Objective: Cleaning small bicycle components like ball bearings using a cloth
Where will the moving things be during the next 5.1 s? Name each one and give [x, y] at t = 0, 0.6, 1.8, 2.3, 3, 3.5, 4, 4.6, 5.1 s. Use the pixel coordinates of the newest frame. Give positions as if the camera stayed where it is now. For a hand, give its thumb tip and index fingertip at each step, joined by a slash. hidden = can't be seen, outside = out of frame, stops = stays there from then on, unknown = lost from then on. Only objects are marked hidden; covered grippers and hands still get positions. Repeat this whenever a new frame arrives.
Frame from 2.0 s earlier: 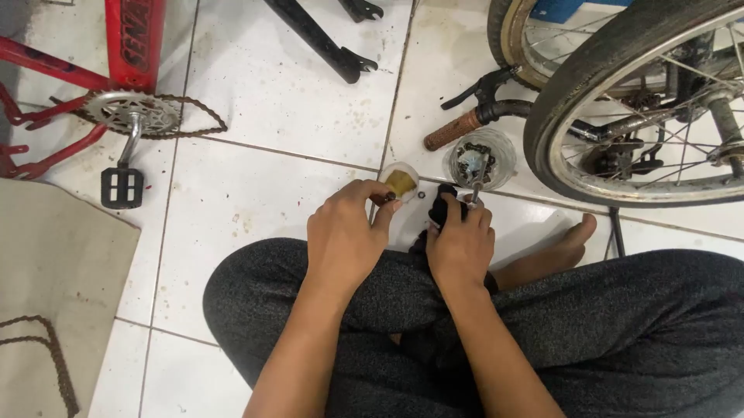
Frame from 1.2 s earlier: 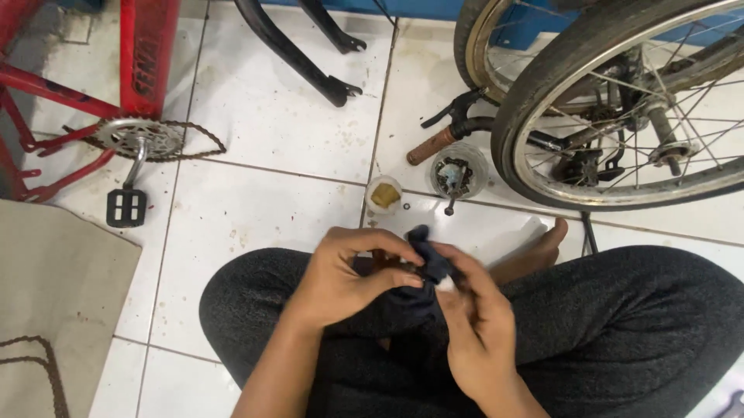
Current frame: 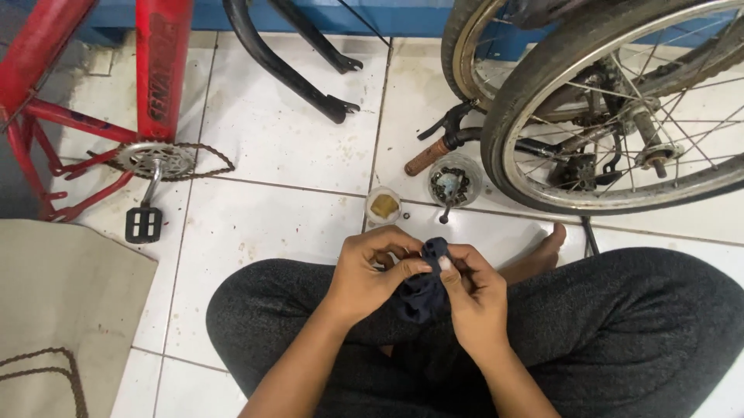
dark navy cloth: [425, 282] [421, 286] [429, 280] [432, 305] [421, 298] [432, 321] [432, 325] [429, 316] [427, 326]
left hand: [430, 264]/[422, 254] [425, 251]/[411, 251] [421, 258]/[421, 250] [428, 274]/[420, 265] [421, 254]/[402, 271] [426, 277]/[404, 276] [431, 275]/[407, 280] [427, 290]/[410, 282] [429, 285]/[417, 282]
right hand: [444, 262]/[435, 250] [440, 275]/[437, 243] [435, 271]/[439, 250] [451, 265]/[430, 296] [427, 275]/[434, 282] [442, 270]/[420, 297] [443, 275]/[430, 309] [436, 289]/[433, 318] [437, 287]/[442, 319]

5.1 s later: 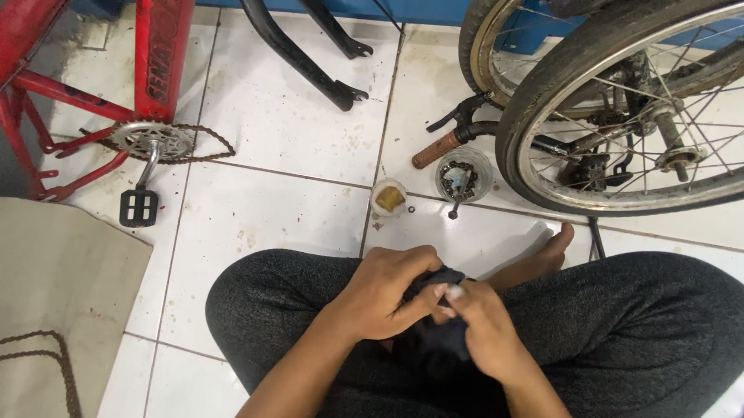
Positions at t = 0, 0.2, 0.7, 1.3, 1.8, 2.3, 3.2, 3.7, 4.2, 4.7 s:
dark navy cloth: [437, 325] [464, 349] [434, 292] [433, 291] [457, 348] [439, 337] [467, 348] [433, 294] [440, 320] [448, 333]
left hand: [444, 284]/[430, 281] [450, 287]/[430, 286] [436, 257]/[413, 272] [436, 262]/[418, 262] [451, 290]/[420, 291] [449, 285]/[416, 289] [455, 311]/[423, 307] [439, 277]/[408, 286] [441, 285]/[426, 279] [433, 295]/[458, 294]
right hand: [450, 286]/[452, 318] [452, 287]/[462, 316] [438, 277]/[433, 273] [442, 278]/[439, 288] [453, 289]/[454, 320] [450, 291]/[450, 316] [459, 298]/[463, 324] [440, 293]/[430, 300] [448, 288]/[445, 318] [436, 295]/[448, 326]

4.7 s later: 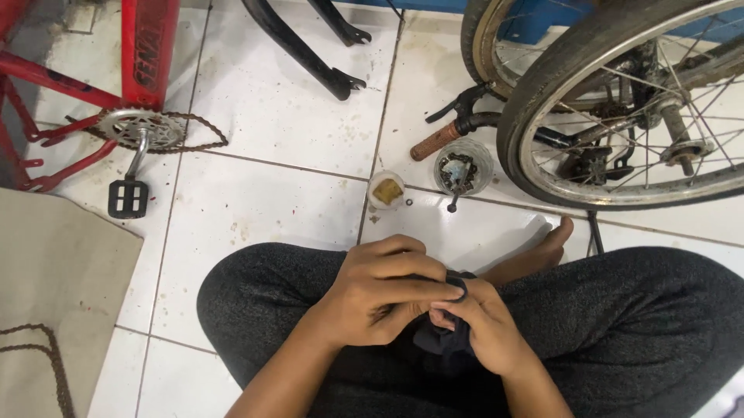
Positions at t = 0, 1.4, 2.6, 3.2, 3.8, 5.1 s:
dark navy cloth: [448, 331] [452, 303] [439, 300] [439, 309] [437, 308] [441, 315]
small dark bolt: hidden [436, 275] [431, 259] [436, 268] hidden hidden
left hand: [435, 294]/[461, 293] [429, 289]/[436, 265] [437, 266]/[434, 258] [433, 269]/[441, 259] [437, 272]/[409, 283] [441, 291]/[438, 278]
right hand: [436, 292]/[448, 324] [454, 309]/[435, 304] [455, 278]/[434, 305] [453, 272]/[453, 306] [445, 286]/[446, 308] [452, 288]/[451, 317]

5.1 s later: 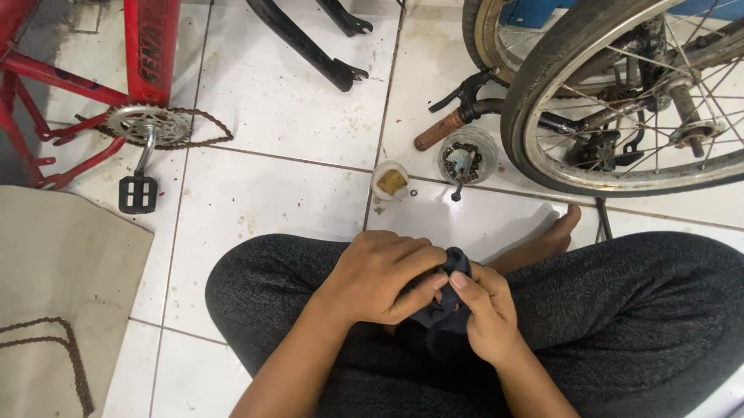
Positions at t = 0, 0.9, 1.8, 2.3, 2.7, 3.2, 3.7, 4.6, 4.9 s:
dark navy cloth: [445, 302] [442, 282] [441, 286] [470, 254] [460, 232] [460, 231] [460, 227] [453, 231] [451, 231]
small dark bolt: hidden [441, 262] [429, 237] [427, 233] [425, 231] [440, 208] [448, 198] stops
left hand: [444, 276]/[441, 263] [436, 247]/[416, 266] [429, 235]/[419, 237] [402, 213]/[399, 219] [421, 231]/[415, 232] [435, 209]/[431, 211] [442, 202]/[439, 200] [424, 214]/[412, 198] [421, 208]/[412, 199]
right hand: [456, 275]/[456, 304] [465, 260]/[447, 287] [447, 253]/[433, 269] [479, 231]/[471, 233] [464, 237]/[471, 228] [466, 235]/[474, 229] [465, 234]/[473, 227] [458, 242]/[463, 236] [457, 239]/[462, 234]

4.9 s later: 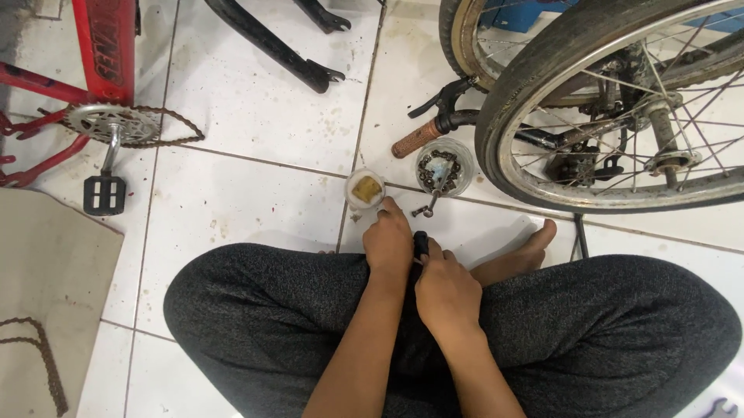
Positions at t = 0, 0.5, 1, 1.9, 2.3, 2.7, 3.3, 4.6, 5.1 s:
dark navy cloth: [420, 246] [422, 245] [382, 309] [360, 312] [360, 312] [367, 313] [370, 315] [391, 324] [401, 330]
small metal washer: [387, 200] [393, 222] [380, 284] hidden hidden hidden [336, 278] hidden hidden
left hand: [395, 217]/[386, 207] [396, 225]/[388, 224] [383, 290]/[349, 261] [346, 280]/[343, 270] [330, 270]/[335, 257] [347, 278]/[353, 263] [337, 284]/[343, 270] [281, 310]/[293, 294] [374, 380]/[378, 364]
right hand: [425, 255]/[432, 248] [431, 247]/[433, 243] [388, 274]/[394, 299] [369, 310]/[371, 271] [378, 297]/[370, 284] [382, 299]/[374, 276] [410, 307]/[393, 308] [432, 306]/[404, 303] [400, 351]/[394, 349]

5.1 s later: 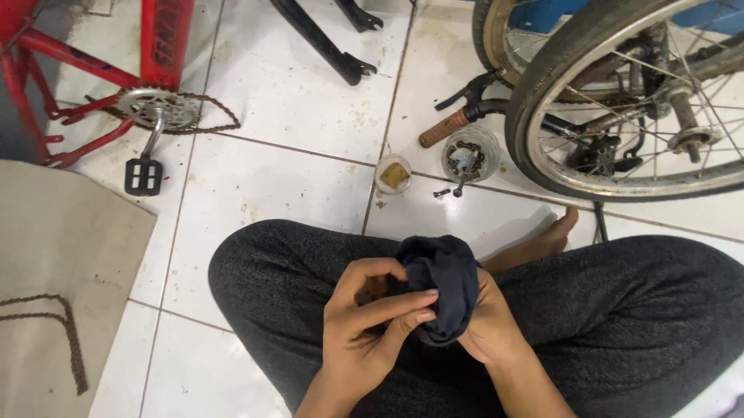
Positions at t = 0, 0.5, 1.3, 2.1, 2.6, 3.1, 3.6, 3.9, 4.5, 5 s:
dark navy cloth: [439, 286] [406, 297] [417, 275] [411, 279] [422, 279] [416, 279] [405, 291] [399, 303] [404, 307] [413, 277]
left hand: [427, 309]/[431, 292] [383, 310]/[410, 243] [422, 290]/[427, 267] [405, 267]/[416, 257] [414, 269]/[423, 247] [413, 269]/[409, 261] [392, 283]/[390, 281] [406, 304]/[390, 293] [410, 284]/[394, 275] [413, 253]/[419, 257]
right hand: [438, 304]/[433, 303] [413, 313]/[401, 316] [432, 287]/[435, 272] [421, 277]/[413, 258] [436, 265]/[423, 276] [430, 275]/[403, 263] [421, 288]/[387, 271] [411, 289]/[389, 288] [420, 277]/[402, 298] [419, 262]/[424, 252]

